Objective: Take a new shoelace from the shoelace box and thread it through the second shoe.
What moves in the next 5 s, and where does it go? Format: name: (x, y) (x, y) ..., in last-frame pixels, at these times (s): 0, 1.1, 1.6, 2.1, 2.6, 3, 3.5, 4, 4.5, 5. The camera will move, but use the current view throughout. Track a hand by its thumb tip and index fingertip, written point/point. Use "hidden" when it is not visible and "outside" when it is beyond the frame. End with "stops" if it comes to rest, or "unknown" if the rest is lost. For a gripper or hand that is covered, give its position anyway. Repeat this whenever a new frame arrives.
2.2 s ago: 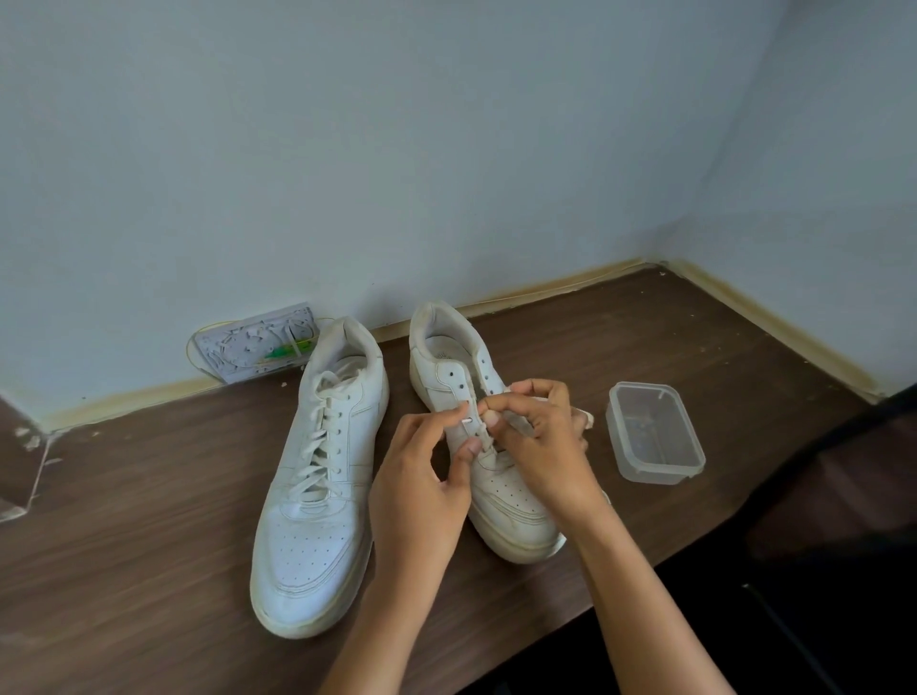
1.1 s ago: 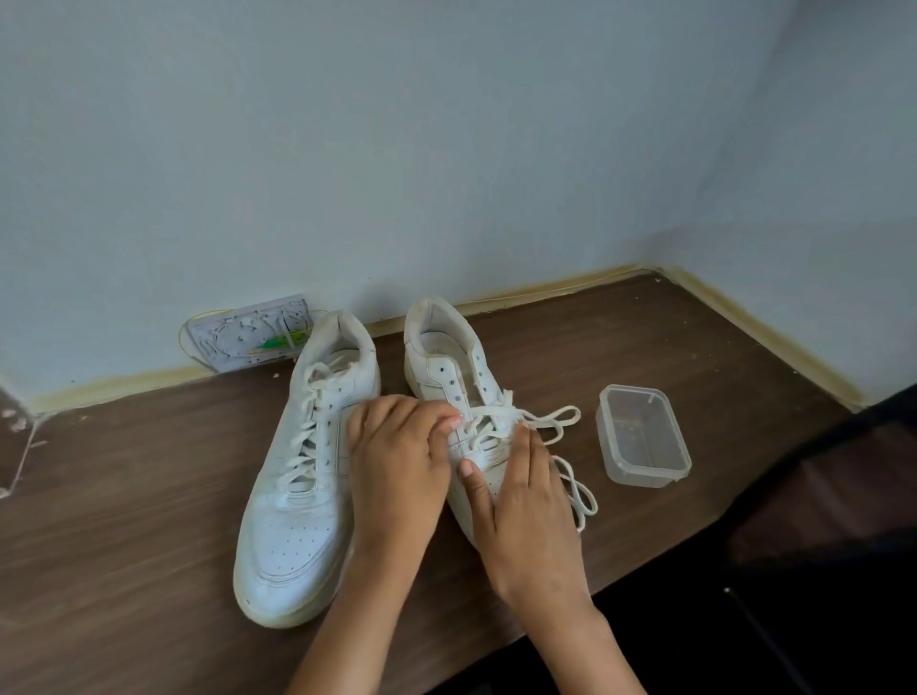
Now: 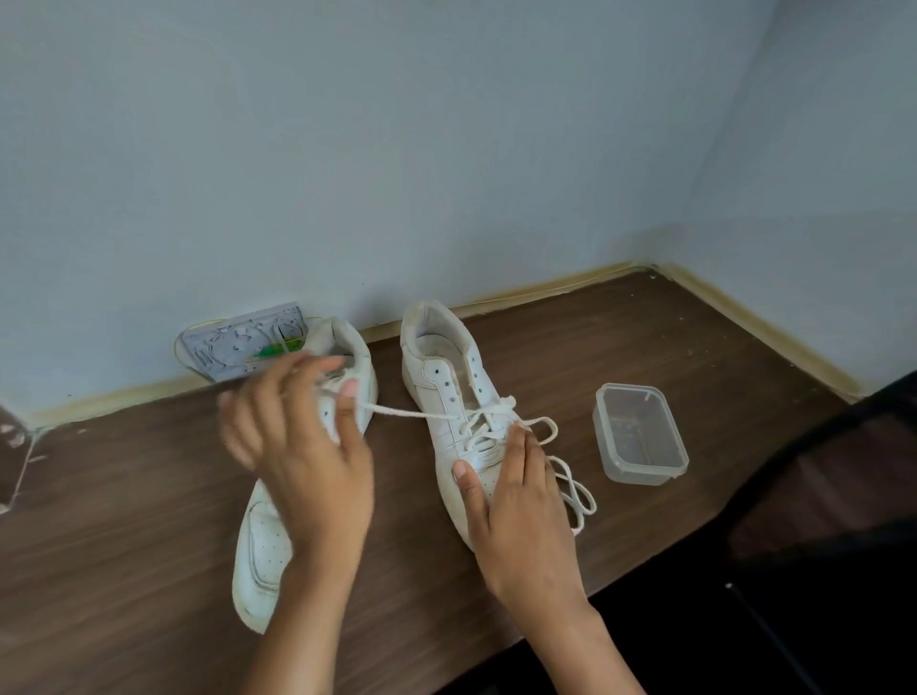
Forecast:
white shoelace: (480, 418) (471, 429) (473, 427) (476, 425) (475, 423) (461, 426) (456, 429) (458, 428) (465, 420) (470, 417)
left hand: (343, 378)/(330, 365) (423, 410)/(427, 389) (419, 422)/(422, 409) (433, 414)/(439, 386) (422, 440)/(452, 368) (430, 421)/(439, 360) (429, 421)/(437, 364) (433, 427)/(446, 366) (404, 400)/(414, 393) (443, 412)/(440, 397)
right hand: (465, 463)/(519, 414) (569, 433)/(560, 436) (566, 484)/(553, 490) (536, 412)/(529, 401) (507, 405)/(500, 393) (470, 406)/(465, 392) (449, 396)/(443, 393) (446, 394)/(440, 392) (441, 449)/(483, 429) (438, 466)/(482, 432)

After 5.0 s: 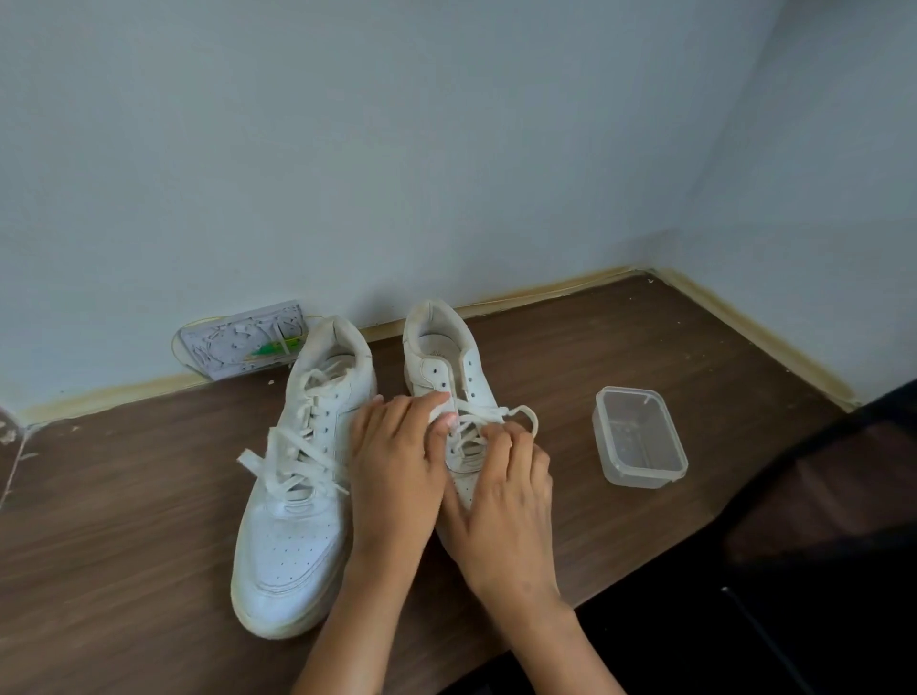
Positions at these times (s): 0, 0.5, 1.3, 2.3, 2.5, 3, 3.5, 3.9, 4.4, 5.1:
white shoelace: (473, 418) (447, 406) (446, 410) (425, 404) (433, 408) (428, 426) (428, 420) (456, 413) (459, 400) (454, 408)
left hand: (446, 413)/(443, 398) (348, 380)/(336, 354) (424, 401)/(419, 379) (310, 386)/(316, 379) (357, 386)/(368, 377) (437, 413)/(427, 401) (436, 395)/(419, 376) (416, 417)/(426, 384) (382, 381)/(396, 371) (396, 394)/(398, 386)
right hand: (440, 467)/(483, 433) (442, 459)/(482, 429) (442, 462)/(482, 434) (441, 460)/(480, 432) (441, 457)/(480, 430) (459, 423)/(434, 430) (417, 445)/(405, 452) (546, 396)/(525, 409) (538, 408)/(523, 429) (507, 414)/(494, 424)

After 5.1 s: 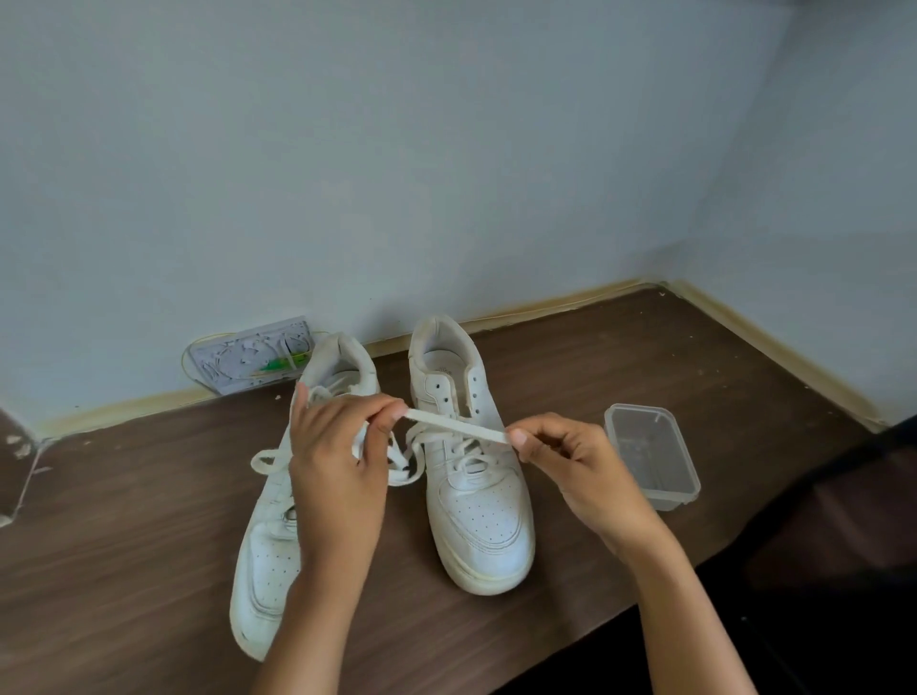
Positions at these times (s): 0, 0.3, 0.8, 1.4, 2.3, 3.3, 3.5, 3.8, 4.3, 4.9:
white shoelace: (456, 427) (461, 424) (472, 447) (469, 460) (466, 455) (459, 452) (473, 433) (471, 437) (495, 422) (494, 423)
left hand: (398, 412)/(399, 404) (416, 416)/(417, 390) (465, 425)/(464, 415) (455, 441)/(453, 439) (452, 438)/(463, 424) (429, 424)/(431, 406) (422, 427)/(429, 410) (411, 423)/(423, 405) (412, 419)/(418, 406) (428, 430)/(429, 419)
right hand: (510, 433)/(497, 443) (519, 424)/(522, 378) (469, 436)/(487, 414) (494, 443)/(490, 464) (479, 437)/(472, 414) (480, 430)/(481, 432) (566, 399)/(562, 405) (509, 414)/(518, 398) (617, 404)/(622, 404) (584, 405)/(581, 397)

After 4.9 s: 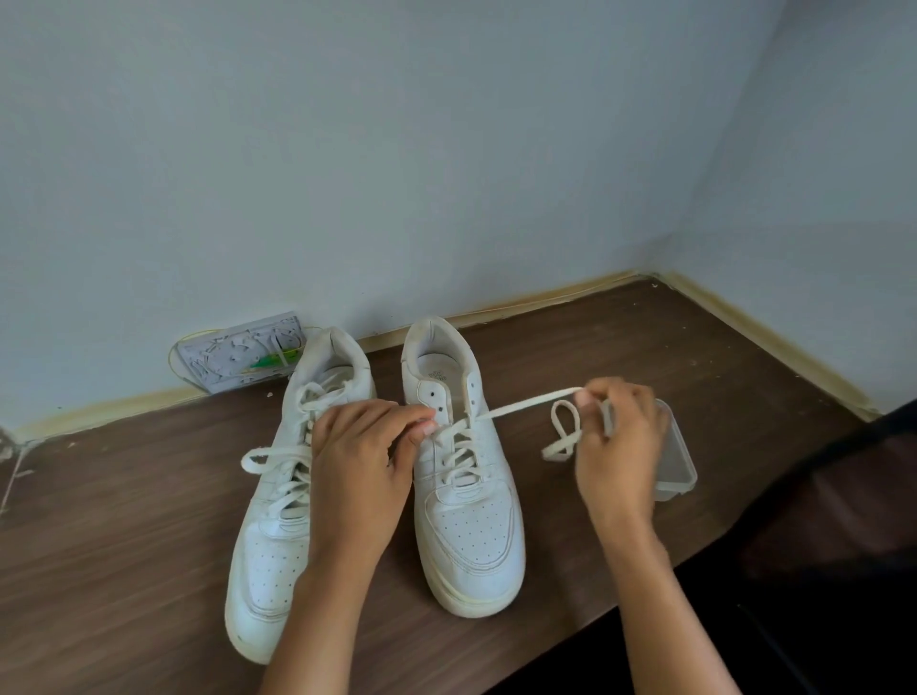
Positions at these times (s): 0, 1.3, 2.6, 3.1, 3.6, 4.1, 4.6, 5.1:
white shoelace: (490, 417) (466, 419) (491, 436) (455, 414) (465, 431) (460, 436) stops
left hand: (424, 425)/(425, 414) (471, 427)/(485, 429) (484, 431)/(493, 419) (369, 403)/(365, 390) (454, 414)/(455, 397) (447, 417)/(449, 410) (436, 431)/(450, 419) (445, 414)/(453, 401)
right hand: (581, 397)/(578, 389) (457, 468)/(424, 438) (503, 427)/(488, 435) (514, 422)/(499, 411) (483, 406)/(489, 380) (458, 421)/(474, 397) (470, 424)/(477, 399) (480, 421)/(464, 416)

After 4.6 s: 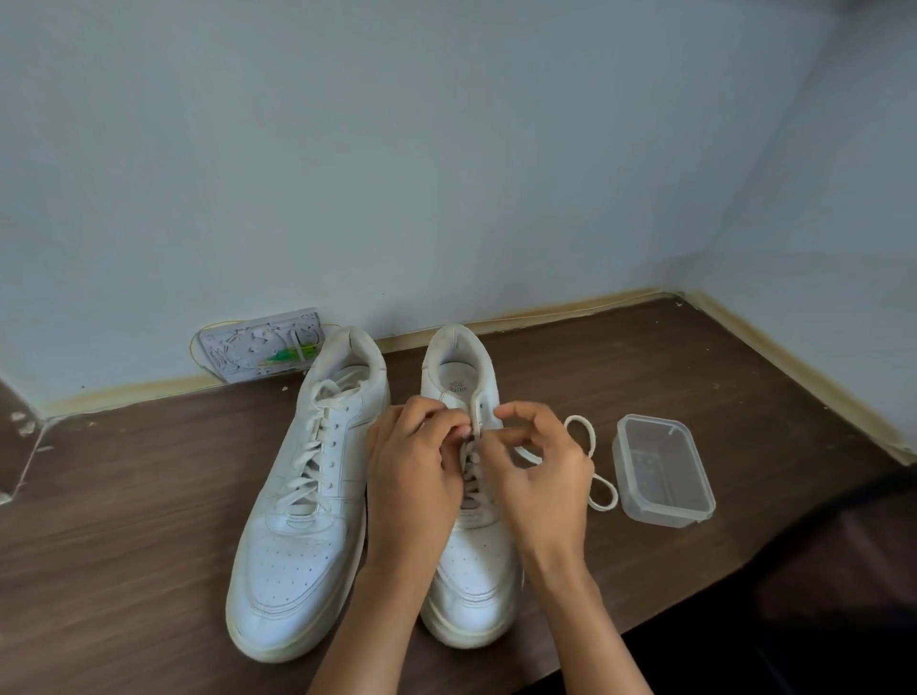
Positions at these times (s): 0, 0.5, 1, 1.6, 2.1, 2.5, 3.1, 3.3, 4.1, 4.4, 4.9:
white shoelace: (471, 451) (472, 450) (492, 438) (508, 432) (531, 437) (489, 436) (493, 435) (512, 429) (518, 461) (538, 483) (494, 477)
left hand: (449, 438)/(463, 426) (460, 421)/(468, 409) (431, 414)/(445, 387) (478, 480)/(448, 411) (493, 531)/(495, 474) (509, 576)/(515, 495) (511, 575)/(520, 505) (505, 573)/(520, 510) (490, 491)/(502, 457) (527, 493)/(550, 472) (474, 457)/(480, 471)
right hand: (484, 434)/(493, 409) (494, 431)/(479, 425) (514, 416)/(516, 408) (549, 407)/(562, 392) (615, 409)/(624, 411) (522, 421)/(520, 412) (508, 424)/(505, 417) (547, 418)/(556, 416) (534, 486)/(514, 475) (573, 469)/(541, 414) (502, 466)/(484, 429)

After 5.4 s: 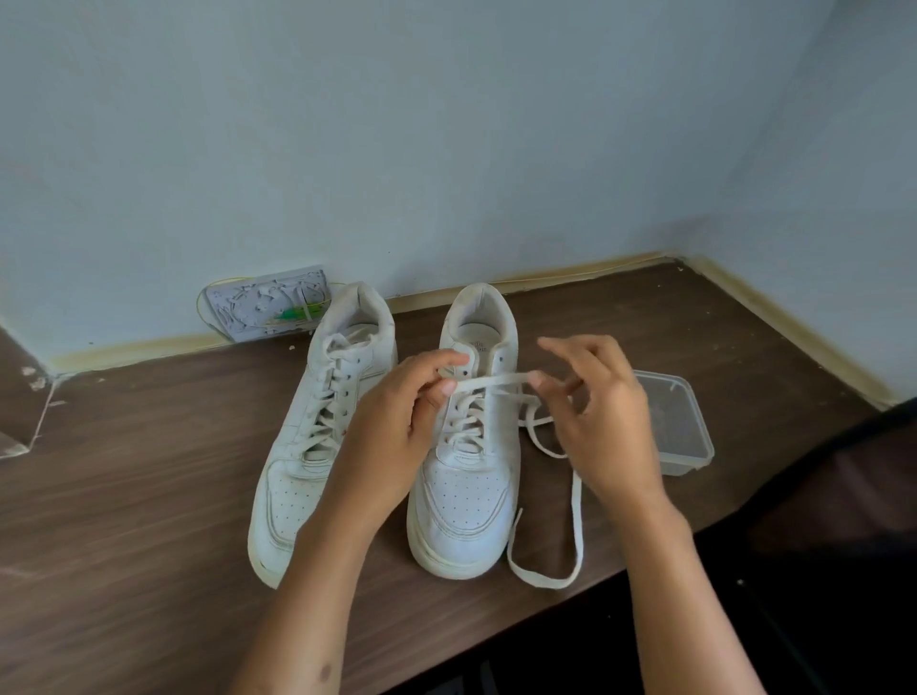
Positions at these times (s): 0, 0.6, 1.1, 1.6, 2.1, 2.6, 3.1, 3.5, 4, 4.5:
white sneaker: (467, 431) (469, 431) (476, 430) (483, 429) (481, 432) (492, 432) (493, 432) (495, 431) stops
white shoelace: (504, 394) (493, 397) (495, 394) (494, 391) (480, 405) (501, 385) (507, 386) (508, 393) (506, 389) (498, 383)
left hand: (453, 382)/(473, 358) (430, 408)/(480, 337) (442, 406)/(473, 338) (453, 390)/(469, 347) (455, 388)/(460, 347) (474, 386)/(473, 349) (327, 341)/(328, 330) (470, 384)/(465, 381) (437, 359)/(427, 342) (365, 341)/(353, 339)
right hand: (536, 374)/(537, 341) (506, 382)/(501, 368) (503, 382)/(495, 370) (512, 370)/(507, 358) (479, 374)/(469, 363) (506, 379)/(515, 351) (479, 443)/(524, 409) (472, 452)/(520, 388) (468, 441)/(530, 398) (468, 442)/(528, 395)

